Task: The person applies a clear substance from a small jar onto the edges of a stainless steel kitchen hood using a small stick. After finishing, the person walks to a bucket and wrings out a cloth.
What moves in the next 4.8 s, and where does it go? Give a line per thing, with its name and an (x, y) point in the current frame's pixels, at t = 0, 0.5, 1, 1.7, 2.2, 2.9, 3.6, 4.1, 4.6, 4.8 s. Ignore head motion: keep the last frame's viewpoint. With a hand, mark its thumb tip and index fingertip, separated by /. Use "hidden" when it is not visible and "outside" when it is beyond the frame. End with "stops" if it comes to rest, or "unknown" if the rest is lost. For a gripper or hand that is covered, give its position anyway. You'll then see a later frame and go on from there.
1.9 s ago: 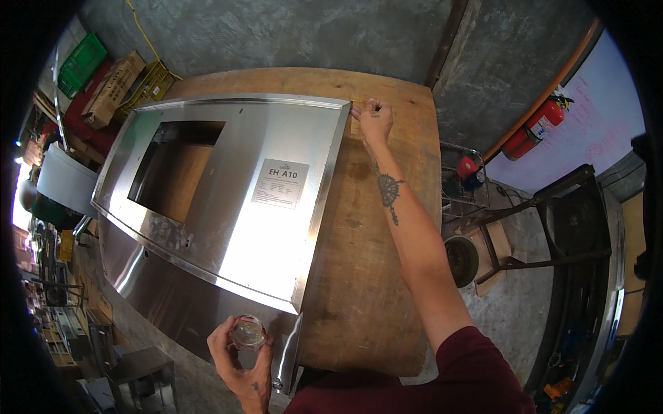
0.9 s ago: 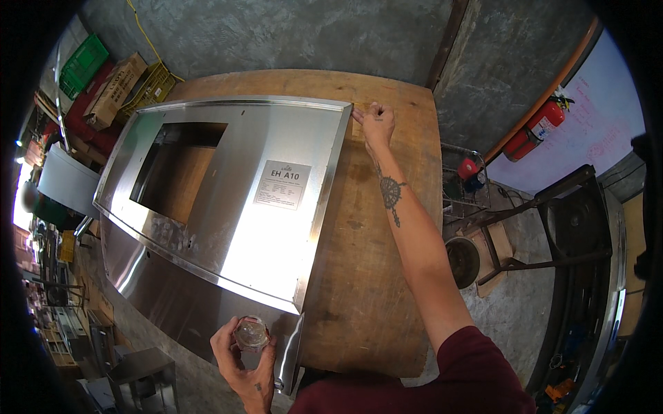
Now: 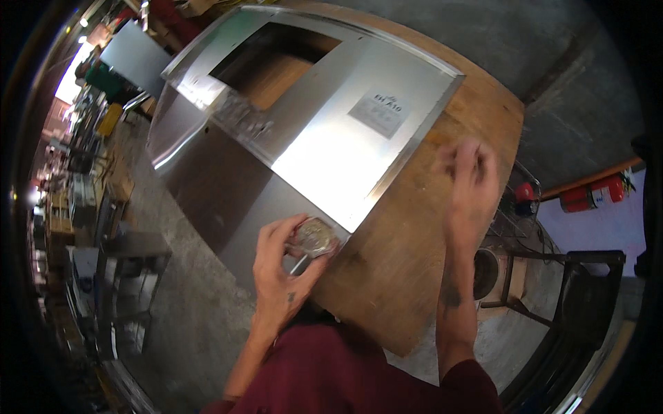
small clear jar: (314, 237) (294, 306) (212, 340) (270, 321) hidden hidden hidden hidden hidden hidden
small thin stick: (397, 186) (301, 310) (219, 343) hidden hidden hidden hidden hidden hidden hidden
left hand: (323, 255)/(303, 217) (301, 319)/(283, 289) (218, 347)/(204, 329) (273, 330)/(271, 312) (325, 265)/(322, 252) (325, 267)/(323, 262) (343, 355)/(344, 346) (411, 378)/(411, 363) (467, 275)/(463, 273) (473, 262)/(470, 259)
right hand: (461, 146)/(454, 143) (314, 312)/(315, 305) (256, 366)/(268, 361) (387, 317)/(398, 317) (392, 318)/(410, 316) (398, 314)/(412, 315) (389, 335)/(400, 324) (463, 338)/(469, 333) (469, 276)/(473, 272) (463, 266)/(465, 264)

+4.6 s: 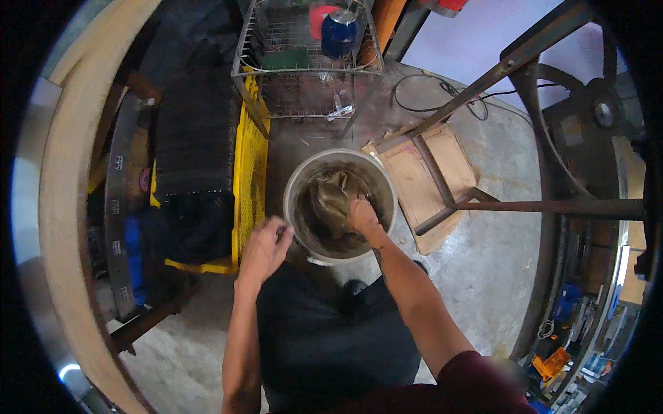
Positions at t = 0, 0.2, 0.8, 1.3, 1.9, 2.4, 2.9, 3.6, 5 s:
beige cloth: (334, 201) (323, 197) (336, 191) (330, 191) (339, 199) (333, 208) (326, 207) (338, 208) (347, 209)
left hand: (290, 231)/(284, 229) (293, 196)/(289, 194) (342, 211)/(339, 183) (319, 198)/(328, 180) (323, 190)/(326, 179) (340, 179)/(339, 185) (332, 191)/(334, 193) (338, 173)/(350, 176) (331, 202)/(347, 178)
right hand: (347, 210)/(351, 200) (337, 200)/(341, 194) (343, 176)/(345, 178) (350, 189)/(339, 197) (349, 177)/(324, 190) (333, 195)/(319, 209) (327, 215)/(333, 203) (331, 204)/(323, 213) (333, 205)/(328, 212)

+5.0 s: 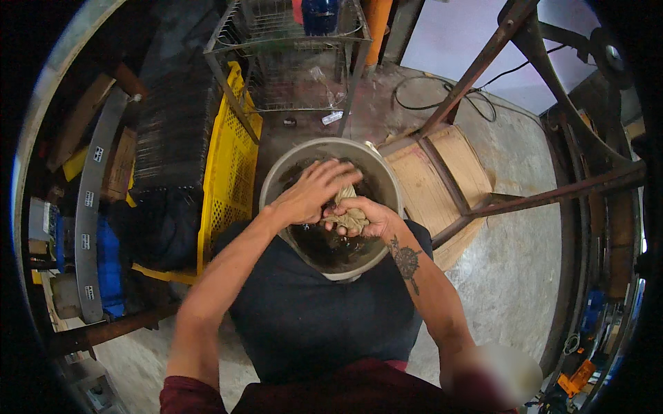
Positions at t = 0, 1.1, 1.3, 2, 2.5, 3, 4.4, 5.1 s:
beige cloth: (348, 209) (345, 197) (350, 213) (333, 208) (334, 204) (342, 214) (337, 191) (320, 164)
left hand: (330, 203)/(349, 172) (330, 207)/(340, 179) (327, 202)/(350, 178) (319, 212)/(318, 207) (331, 221)/(329, 216) (332, 197)/(351, 186) (329, 201)/(324, 194) (309, 199)/(295, 190)
right hand: (332, 206)/(326, 214) (341, 216)/(343, 210) (333, 214)/(333, 220) (336, 211)/(338, 203) (341, 199)/(343, 193) (318, 219)/(316, 227) (344, 195)/(341, 163) (330, 247)/(336, 238)

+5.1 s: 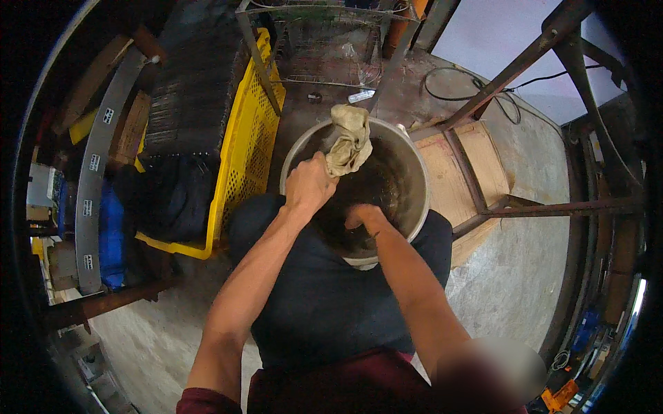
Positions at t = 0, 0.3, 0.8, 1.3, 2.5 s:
dark gray scrubbing rag: hidden (358, 207) (371, 192) (366, 183) (362, 193)
left hand: (333, 178)/(319, 167) (340, 174)/(324, 164) stops
right hand: (345, 230)/(352, 221) (357, 210)/(364, 196) (366, 181)/(369, 174) (363, 193)/(364, 179) (364, 200)/(363, 186)

